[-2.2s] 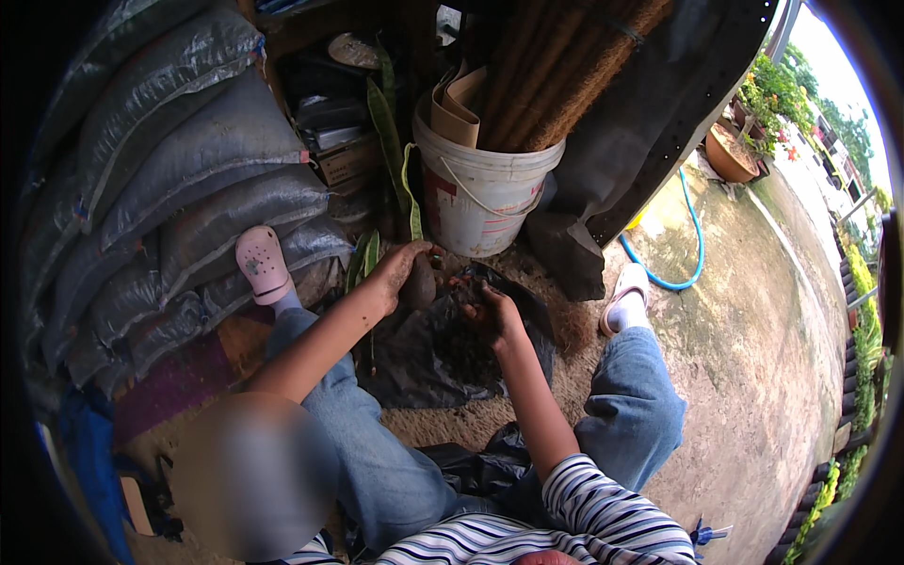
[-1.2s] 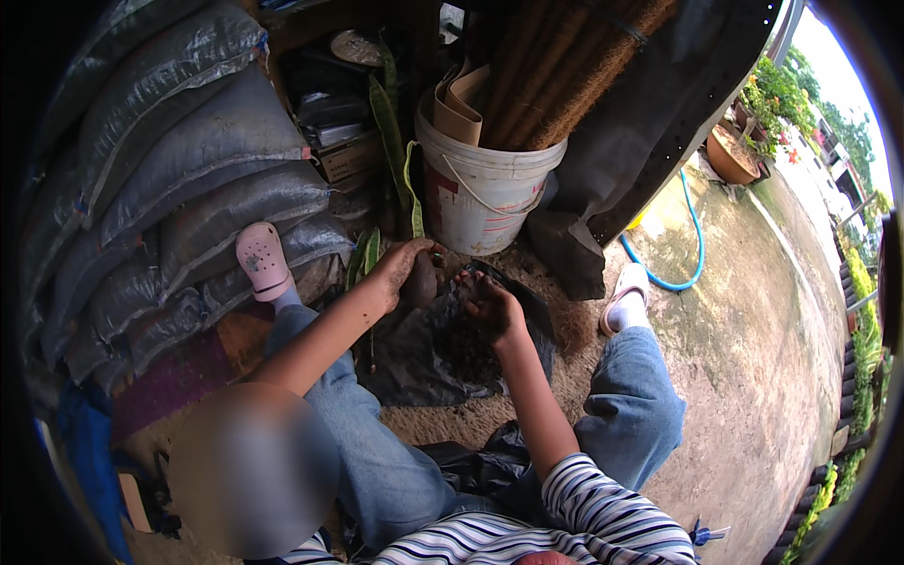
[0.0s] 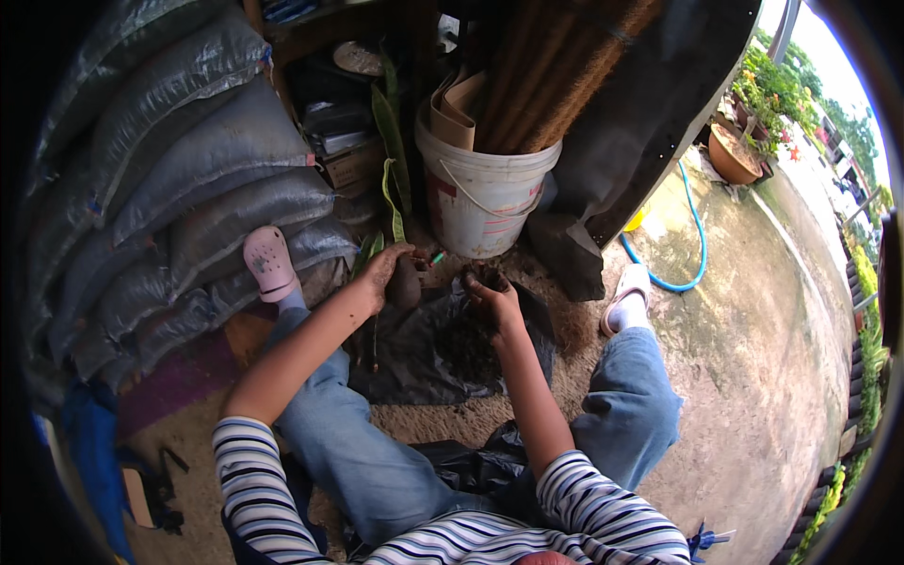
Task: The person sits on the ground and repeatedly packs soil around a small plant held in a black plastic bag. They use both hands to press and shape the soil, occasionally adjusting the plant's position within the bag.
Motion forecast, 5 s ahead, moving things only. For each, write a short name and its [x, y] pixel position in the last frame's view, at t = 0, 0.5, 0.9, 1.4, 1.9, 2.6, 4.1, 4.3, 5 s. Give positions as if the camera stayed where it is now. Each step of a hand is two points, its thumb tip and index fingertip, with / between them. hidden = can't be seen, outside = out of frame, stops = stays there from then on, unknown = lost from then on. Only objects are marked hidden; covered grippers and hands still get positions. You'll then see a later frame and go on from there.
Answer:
snake plant cutting with soil ball: [404, 273] [461, 221] [439, 297] [440, 312] [451, 308] [456, 310] [445, 314] [448, 309] [456, 316]
clump of dark soil: [486, 280] [504, 274] [503, 288] [516, 304] [515, 307] [509, 306] [475, 310] hidden hidden
left hand: [412, 247]/[424, 255] [467, 190]/[484, 207] [414, 275]/[444, 267] [421, 294]/[448, 280] [426, 295]/[445, 288] [430, 296]/[440, 293] [422, 295]/[459, 286] [435, 299]/[466, 291] [432, 295]/[461, 293]
right hand: [469, 281]/[474, 269] [489, 270]/[495, 261] [483, 287]/[490, 281] [499, 305]/[503, 296] [501, 301]/[500, 297] [498, 303]/[502, 293] [464, 314]/[475, 296] [448, 326]/[454, 297] [459, 331]/[455, 310]

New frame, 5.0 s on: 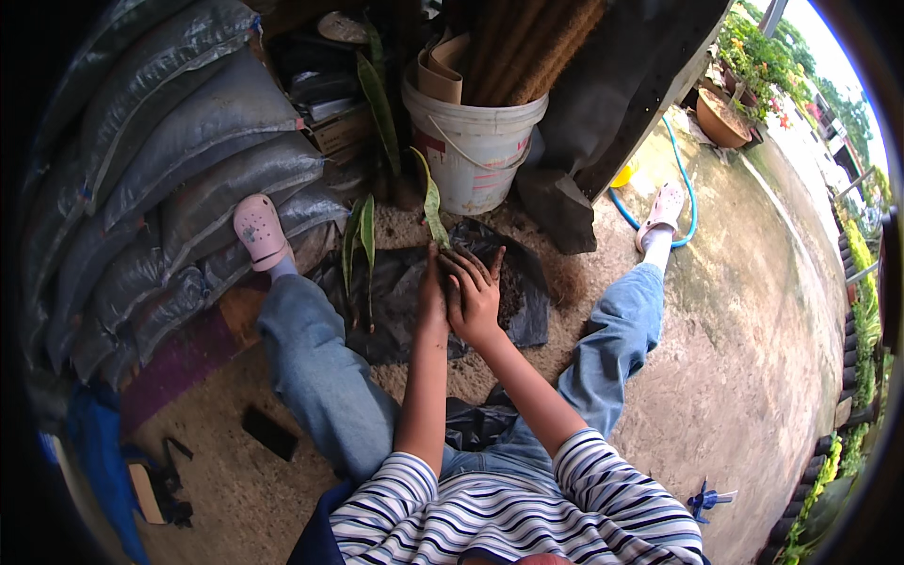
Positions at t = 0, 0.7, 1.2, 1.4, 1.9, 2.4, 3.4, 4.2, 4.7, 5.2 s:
snake plant cutting with soil ball: [449, 264] [453, 264] [448, 262] [449, 262] [451, 257] [461, 254] [459, 249] [445, 261] [451, 264] [469, 260]
left hand: [424, 245]/[453, 244] [443, 242]/[463, 247] [438, 245]/[461, 236] [444, 239]/[459, 233] [449, 237]/[466, 238] [436, 233]/[466, 239] [439, 234]/[465, 229] [414, 248]/[444, 256] [429, 255]/[456, 254] [446, 249]/[467, 241]
right hand: [453, 277]/[448, 257] [451, 289]/[450, 266] [449, 280]/[460, 246] [449, 280]/[455, 248] [454, 277]/[449, 251] [492, 261]/[519, 234] [465, 265]/[487, 225] [464, 295]/[462, 266] [464, 302]/[462, 268] [477, 272]/[481, 239]

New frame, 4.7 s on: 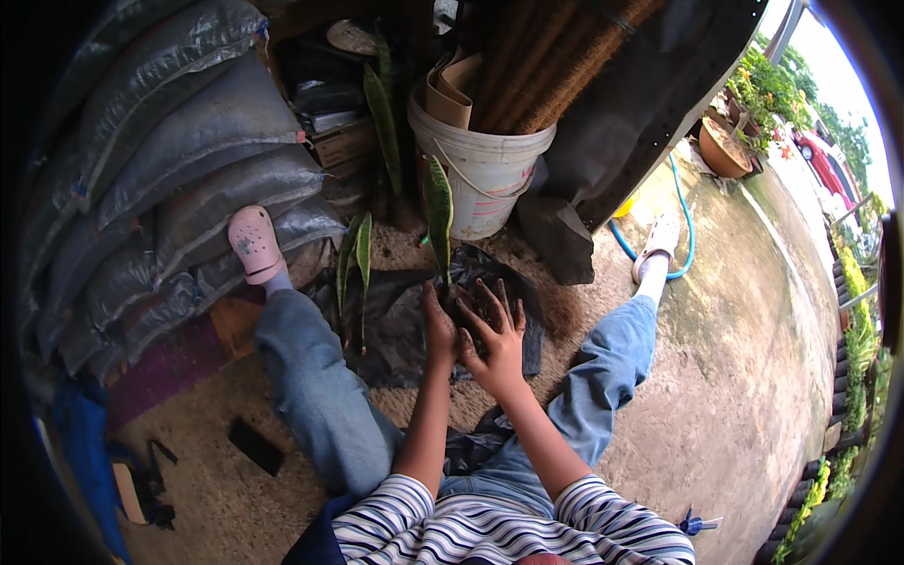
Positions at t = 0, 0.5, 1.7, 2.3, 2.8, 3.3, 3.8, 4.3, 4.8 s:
snake plant cutting with soil ball: [451, 295] [469, 292] [524, 289] [532, 290] [498, 283] [486, 288] [479, 289] [474, 303] [481, 316]
left hand: [428, 284]/[455, 284] [446, 279]/[467, 271] [501, 269]/[523, 266] [509, 268]/[529, 269] [489, 268]/[516, 264] [462, 270]/[497, 262] [463, 276]/[494, 271] [464, 276]/[500, 265] [472, 283]/[507, 276]
right hand: [462, 335]/[461, 301] [477, 306]/[482, 272] [543, 301]/[538, 276] [548, 304]/[551, 274] [511, 302]/[518, 271] [500, 300]/[506, 267] [496, 300]/[489, 271] [524, 307]/[527, 294] [508, 312]/[512, 302]

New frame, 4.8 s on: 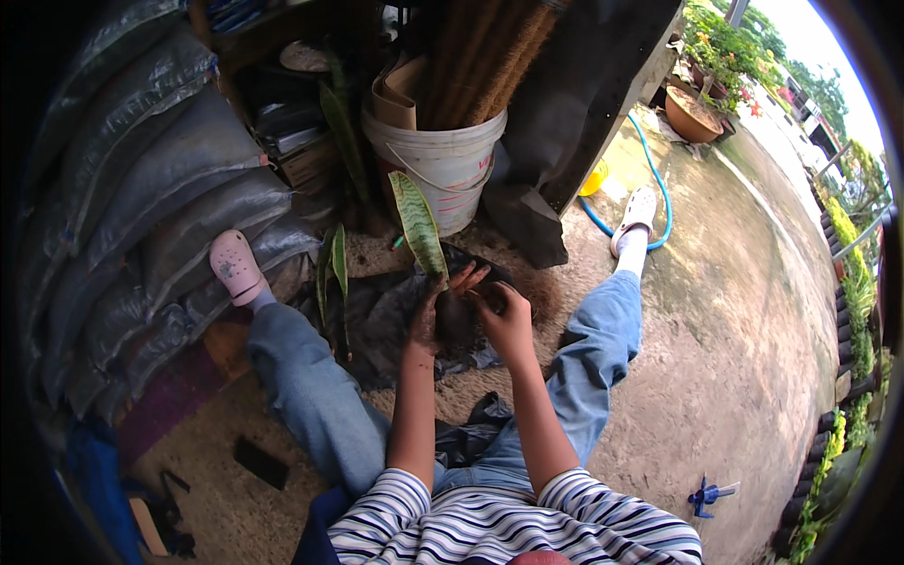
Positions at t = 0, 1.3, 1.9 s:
snake plant cutting with soil ball: [452, 307] [494, 284] [490, 281]
left hand: [438, 275]/[473, 265] [484, 260]/[512, 253] [483, 259]/[508, 257]
right hand: [477, 299]/[480, 290] [519, 293]/[517, 278] [541, 291]/[541, 276]

